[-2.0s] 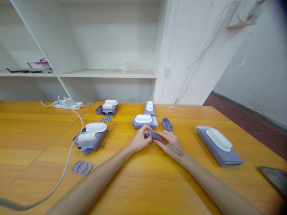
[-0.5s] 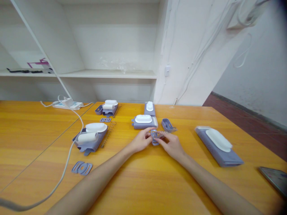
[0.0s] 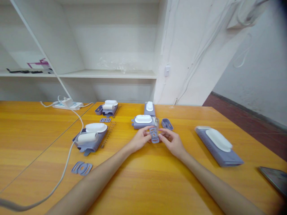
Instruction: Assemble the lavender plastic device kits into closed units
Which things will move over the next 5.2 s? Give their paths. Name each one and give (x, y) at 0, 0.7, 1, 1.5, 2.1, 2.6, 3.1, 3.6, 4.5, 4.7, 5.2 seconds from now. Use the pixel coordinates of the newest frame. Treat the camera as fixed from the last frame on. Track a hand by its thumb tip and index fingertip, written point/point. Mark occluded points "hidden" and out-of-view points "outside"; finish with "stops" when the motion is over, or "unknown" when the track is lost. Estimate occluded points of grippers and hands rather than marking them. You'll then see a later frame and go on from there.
lavender slotted oval plate: (154, 135) (155, 138) (155, 137) (154, 133) (152, 133) (152, 138) (165, 128) (178, 112) (179, 112) (166, 117) (175, 115)
long metal coil spring: (156, 125) (162, 139) (162, 139) (160, 118) (160, 121) (162, 131) (170, 134) (174, 120) (174, 120) (167, 127) (170, 124)
lavender oval end cap: (167, 124) (167, 124) (167, 124) (167, 124) (167, 124) (167, 124) (167, 124) (167, 124) (164, 122) (159, 128) (153, 131)
left hand: (157, 135)/(156, 128) (158, 136)/(159, 130) (157, 136)/(158, 129) (155, 134)/(153, 131) (156, 136)/(152, 132) (155, 134)/(151, 135) (147, 126)/(150, 130) (148, 126)/(151, 130) (151, 128)/(151, 130) (151, 127)/(150, 125) (157, 136)/(153, 129)
right hand: (159, 136)/(158, 132) (158, 136)/(157, 140) (158, 136)/(157, 139) (156, 137)/(155, 133) (157, 137)/(155, 134) (166, 133)/(174, 120) (165, 129)/(165, 127) (165, 129)/(164, 129) (166, 130)/(164, 132) (162, 136)/(162, 140) (162, 134)/(160, 131)

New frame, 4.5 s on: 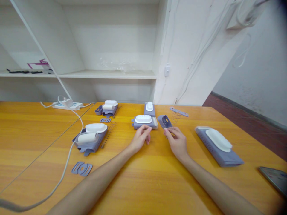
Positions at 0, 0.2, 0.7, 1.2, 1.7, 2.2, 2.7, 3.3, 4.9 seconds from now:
lavender slotted oval plate: (179, 112) (167, 118) (175, 116) (199, 142) (194, 143) (191, 147) (188, 148) (187, 147) hidden
long metal coil spring: (174, 121) (167, 127) (170, 124) (181, 136) (176, 138) (173, 140) (172, 141) (170, 141) hidden
lavender oval end cap: (165, 122) (159, 128) (153, 132) (153, 132) (153, 134) (153, 136) (153, 136) (152, 137) hidden
left hand: (151, 128)/(151, 130) (151, 128)/(150, 126) (157, 136)/(153, 129) (157, 135)/(153, 129) (160, 140)/(155, 132) (160, 142)/(157, 132) (158, 142)/(156, 132) (158, 144)/(157, 133) unknown
right hand: (166, 130)/(164, 132) (162, 137)/(162, 140) (162, 135)/(160, 131) (165, 131)/(165, 130) (161, 135)/(160, 134) (158, 137)/(158, 135) (158, 138)/(157, 136) (157, 138)/(156, 136) (160, 134)/(160, 125)

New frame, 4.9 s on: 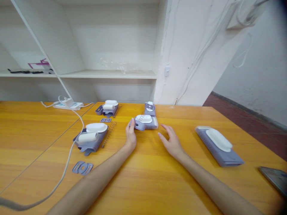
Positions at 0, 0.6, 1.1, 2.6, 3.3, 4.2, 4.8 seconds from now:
lavender slotted oval plate: hidden (152, 106) (156, 113) (148, 103) (155, 112) (149, 107) (155, 116)
long metal coil spring: hidden (145, 115) (148, 121) (142, 112) (144, 117) (141, 115) (144, 119)
lavender oval end cap: hidden (139, 126) (141, 128) (138, 124) (135, 125) stops
lavender device body with white brush: (146, 122) (153, 124) (156, 128) (155, 133) (168, 124) stops
right hand: (160, 134)/(160, 125) (157, 138)/(158, 131) (158, 137)/(163, 124) (155, 141)/(162, 122) (165, 129)/(180, 117) (166, 129)/(179, 117) (165, 130)/(177, 117)

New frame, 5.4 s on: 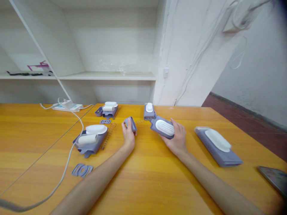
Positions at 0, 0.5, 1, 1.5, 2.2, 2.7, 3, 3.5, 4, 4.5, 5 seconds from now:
long metal coil spring: (143, 121) (142, 122) (142, 122) (142, 122) (142, 127) (144, 122) (146, 125) (143, 128) hidden hidden hidden
lavender oval end cap: (132, 124) (130, 124) (129, 123) (128, 120) (127, 120) (131, 121) (135, 122) (134, 122) (140, 124) (146, 129) (140, 126)
lavender device body with white brush: (163, 128) (163, 127) (163, 128) (161, 131) (160, 130) (163, 128) (163, 128) (158, 133) (158, 133) (160, 131) (159, 131)
left hand: (130, 120)/(130, 121) (130, 118)/(130, 119) (128, 118)/(129, 120) (136, 119)/(128, 118) (137, 121)/(127, 117) (140, 121)/(132, 118) (143, 124)/(137, 118) (141, 123)/(135, 117) (145, 125)/(140, 118) (150, 129)/(146, 120) (143, 123)/(142, 120)
right hand: (162, 133)/(171, 120) (166, 132)/(170, 119) (166, 133)/(169, 119) (164, 136)/(165, 122) (164, 136)/(164, 122) (164, 133)/(170, 119) (165, 133)/(169, 120) (163, 138)/(163, 124) stops

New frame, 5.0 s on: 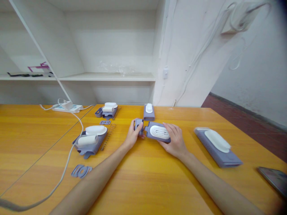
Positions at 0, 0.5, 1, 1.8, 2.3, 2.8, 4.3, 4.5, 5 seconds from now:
lavender oval end cap: (139, 127) (142, 127) (144, 129) (146, 132) (146, 124) (175, 110) hidden hidden hidden
lavender device body with white brush: (159, 132) (158, 133) (158, 133) (158, 134) (159, 132) (179, 123) (157, 138) (165, 133) (184, 115)
left hand: (143, 124)/(141, 121) (149, 129)/(144, 122) (153, 136)/(144, 121) (155, 142)/(146, 120) (151, 133)/(144, 120) (148, 130)/(146, 125) (147, 132)/(149, 131) stops
right hand: (161, 138)/(163, 124) (161, 139)/(162, 124) (161, 139)/(161, 125) (162, 140)/(160, 127) (160, 139)/(166, 123) (174, 125)/(186, 119) (158, 149)/(161, 130) (167, 140)/(170, 125) (182, 117)/(186, 112)

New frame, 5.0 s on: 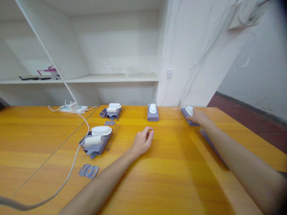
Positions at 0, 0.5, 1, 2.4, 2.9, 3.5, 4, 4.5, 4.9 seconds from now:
lavender device body with white brush: (190, 115) (192, 114) (196, 113) stops
white roller in clear cover: (93, 141) (93, 141) (93, 141) hidden (97, 136) (123, 146) (145, 154) stops
white oval brush: (102, 130) (102, 130) (102, 130) (102, 130) (102, 130) (102, 130) (104, 131) (123, 131) (144, 132)
left hand: (153, 133)/(154, 132) (154, 133)/(154, 132) (155, 134)/(155, 135) (113, 136)/(109, 125) (108, 136)/(106, 129) (164, 165)/(158, 157) (115, 132)/(111, 123) (126, 132)/(127, 128) (148, 133)/(150, 129)

